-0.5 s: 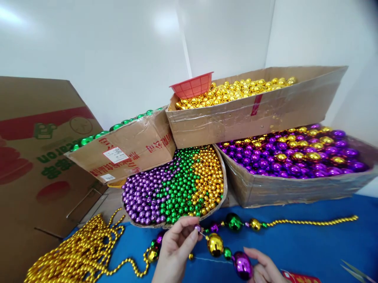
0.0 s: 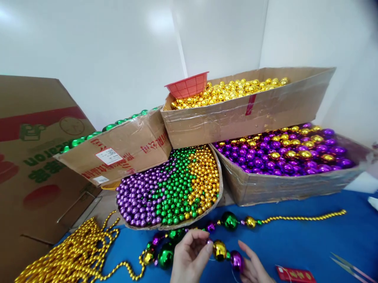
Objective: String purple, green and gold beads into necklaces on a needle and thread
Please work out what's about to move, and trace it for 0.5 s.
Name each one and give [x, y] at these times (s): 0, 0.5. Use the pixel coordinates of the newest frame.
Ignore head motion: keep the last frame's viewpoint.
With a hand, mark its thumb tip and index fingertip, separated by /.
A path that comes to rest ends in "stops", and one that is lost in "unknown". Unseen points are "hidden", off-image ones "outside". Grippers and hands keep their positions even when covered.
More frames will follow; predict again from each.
large gold bead: [219, 251] [231, 265]
left hand: [214, 244]/[209, 238] [218, 253]/[222, 254]

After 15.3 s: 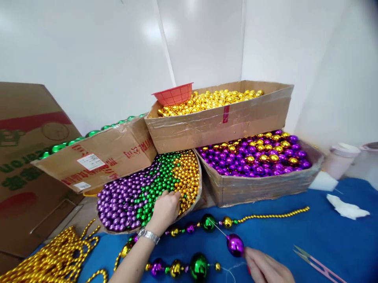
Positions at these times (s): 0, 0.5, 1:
left hand: [181, 203]/[183, 203] [196, 217]/[201, 213] [203, 222]/[208, 217]

